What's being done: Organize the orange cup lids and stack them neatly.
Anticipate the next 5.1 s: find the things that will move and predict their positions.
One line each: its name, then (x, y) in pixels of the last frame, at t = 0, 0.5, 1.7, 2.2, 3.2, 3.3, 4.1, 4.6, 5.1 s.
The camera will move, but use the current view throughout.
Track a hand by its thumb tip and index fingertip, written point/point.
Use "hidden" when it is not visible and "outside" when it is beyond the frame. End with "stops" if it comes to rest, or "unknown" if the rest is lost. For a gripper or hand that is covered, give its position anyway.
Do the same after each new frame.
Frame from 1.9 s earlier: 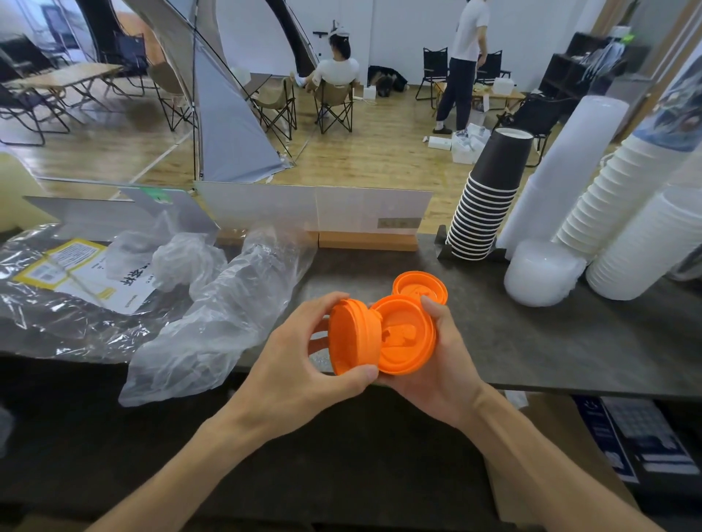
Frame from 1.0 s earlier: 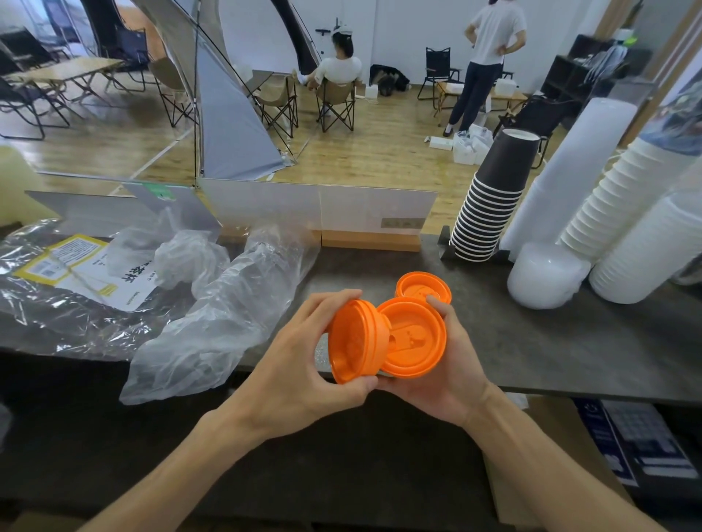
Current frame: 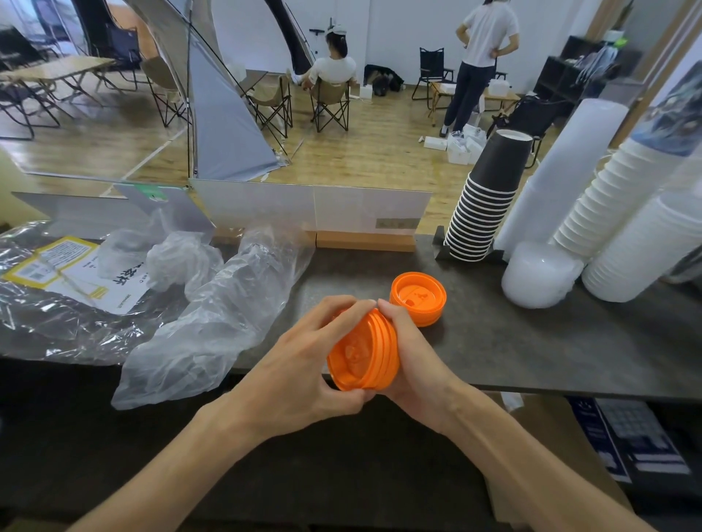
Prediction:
short stack of orange cup lids: (358, 351) (353, 355) (339, 347) (328, 340) (339, 365) (344, 366) (361, 346) (372, 351) (381, 323)
orange cup lid: (388, 349) (383, 355) (366, 348) (373, 332) (363, 358) (367, 359) (387, 343) (396, 347) (402, 324)
left hand: (381, 399)/(380, 302) (374, 403)/(374, 300) (349, 388)/(340, 303) (339, 372)/(326, 295) (363, 332)/(361, 346) (344, 322)/(367, 354) (373, 385)/(357, 304) (380, 393)/(374, 303) (406, 358)/(385, 290)
right hand: (380, 297)/(347, 315) (374, 298)/(349, 323) (365, 333)/(345, 309) (381, 320)/(367, 296) (364, 380)/(343, 313) (359, 390)/(343, 316) (374, 347)/(363, 303) (387, 343)/(370, 313) (425, 306)/(424, 306)

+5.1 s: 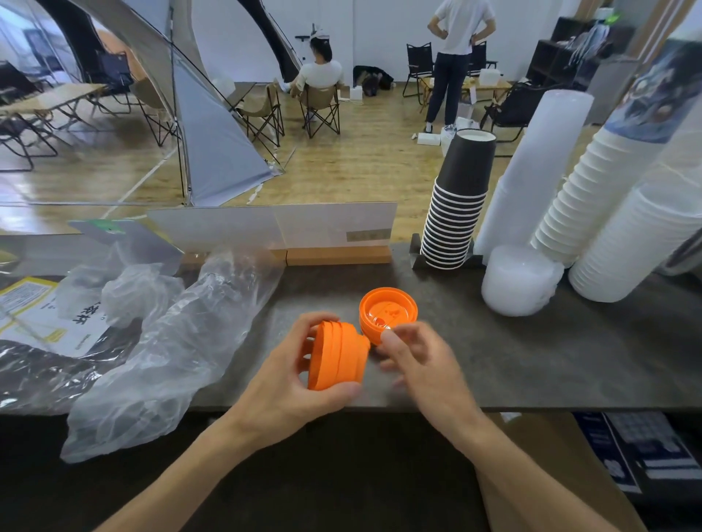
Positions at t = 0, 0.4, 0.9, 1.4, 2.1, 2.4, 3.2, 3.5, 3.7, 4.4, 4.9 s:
short stack of orange cup lids: (332, 355) (326, 331) (371, 338) (389, 350) (395, 358) (392, 352) (387, 334) (384, 332) (394, 333) (429, 269) (411, 269)
orange cup lid: (355, 355) (353, 327) (410, 333) hidden hidden hidden hidden hidden hidden hidden hidden
short stack of orange cup lids: (387, 314) (383, 311) (430, 357) (445, 348) (445, 353) (436, 343) (429, 327) (426, 327) (433, 327) (441, 286) (418, 287)
left hand: (358, 394)/(338, 317) (362, 359)/(330, 293) (408, 377)/(390, 289) (437, 392)/(419, 295) (454, 398)/(433, 301) (450, 387)/(421, 298) (449, 364)/(411, 287) (445, 360)/(409, 289) (452, 365)/(416, 283) (467, 288)/(430, 232) (446, 296)/(411, 237)
right hand: (381, 332)/(386, 329) (363, 340)/(401, 284) (443, 379)/(412, 320) (455, 319)/(407, 315) (456, 317)/(409, 316) (457, 309)/(413, 308) (466, 340)/(422, 280) (461, 345)/(420, 281) (451, 345)/(432, 271) (463, 276)/(448, 274) (443, 292)/(435, 292)

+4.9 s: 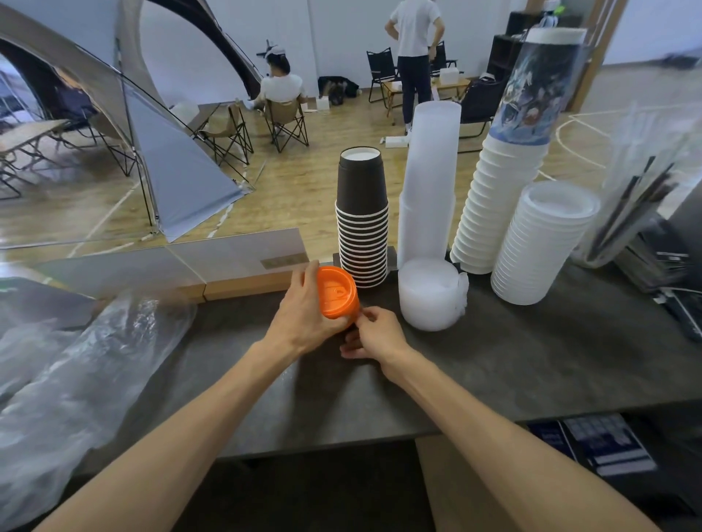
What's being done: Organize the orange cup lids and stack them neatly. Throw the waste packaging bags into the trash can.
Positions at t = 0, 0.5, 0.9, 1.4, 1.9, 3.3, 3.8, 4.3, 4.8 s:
short stack of orange cup lids: (344, 308) (321, 309) (334, 314) stops
long translucent plastic bag: (79, 395) (79, 395) (79, 395) outside outside outside hidden hidden hidden
left hand: (355, 320)/(318, 262) (296, 327)/(285, 300) (69, 411)/(70, 381) outside (46, 531)/(41, 520) outside outside outside outside
right hand: (357, 314)/(353, 314) (318, 306)/(320, 303) (113, 374)/(123, 344) outside/(12, 435) outside outside outside outside/(409, 514) (12, 458)/(35, 418)

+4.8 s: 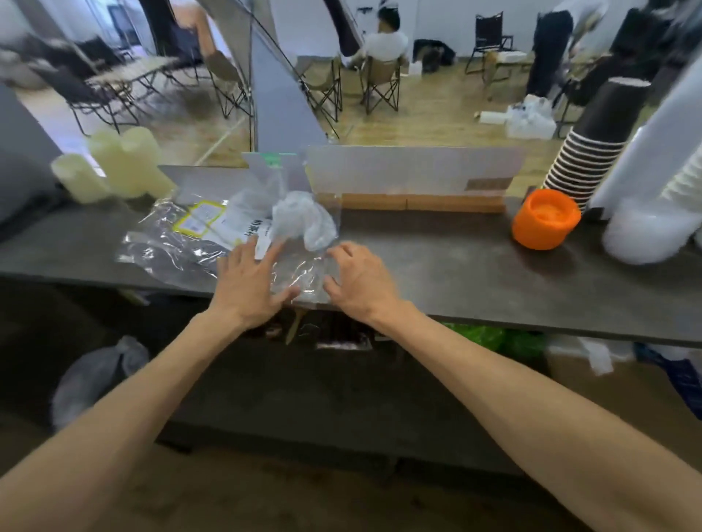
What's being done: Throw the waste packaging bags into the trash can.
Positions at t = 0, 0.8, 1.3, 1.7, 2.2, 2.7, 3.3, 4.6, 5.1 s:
clear packaging bag with yellow label and crumpled plastic: (228, 236) (251, 261) (294, 294) (302, 301) (385, 302) (668, 490) outside outside hidden
left hand: (295, 289)/(280, 245) (240, 264)/(232, 255) (267, 296)/(258, 257) (262, 325)/(279, 290) (352, 324)/(367, 310) outside outside outside (395, 450)/(385, 404)
right hand: (326, 275)/(329, 255) (269, 263)/(277, 248) (306, 298)/(306, 282) (308, 318)/(298, 284) (405, 324)/(391, 293) outside outside outside (426, 424)/(410, 400)

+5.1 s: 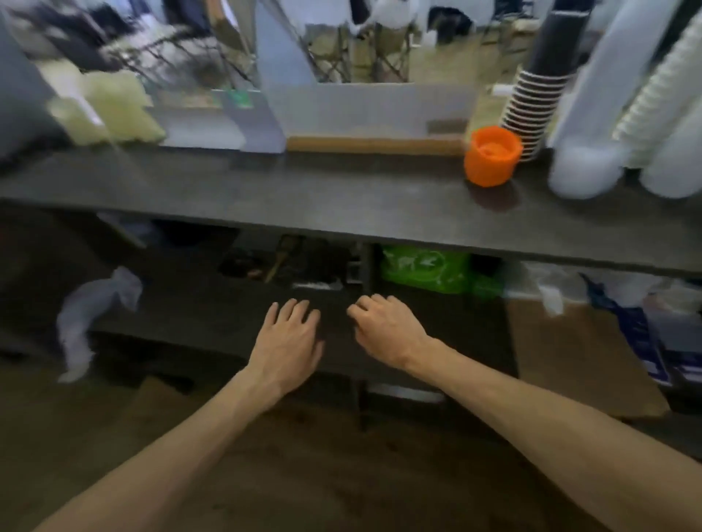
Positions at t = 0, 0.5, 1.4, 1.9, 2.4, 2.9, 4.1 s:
narrow translucent plastic bag: (90, 307) (90, 307) (90, 306) (145, 282) (300, 397) (518, 521) outside
left hand: (325, 342)/(322, 308) (117, 319)/(111, 297) (70, 324)/(78, 311) (126, 276)/(143, 270) (299, 391)/(311, 378) (543, 520)/(542, 493) outside
right hand: (355, 324)/(344, 305) (136, 303)/(125, 293) (104, 305)/(110, 291) (147, 278)/(155, 281) (298, 378)/(306, 364) (526, 520)/(535, 492) outside

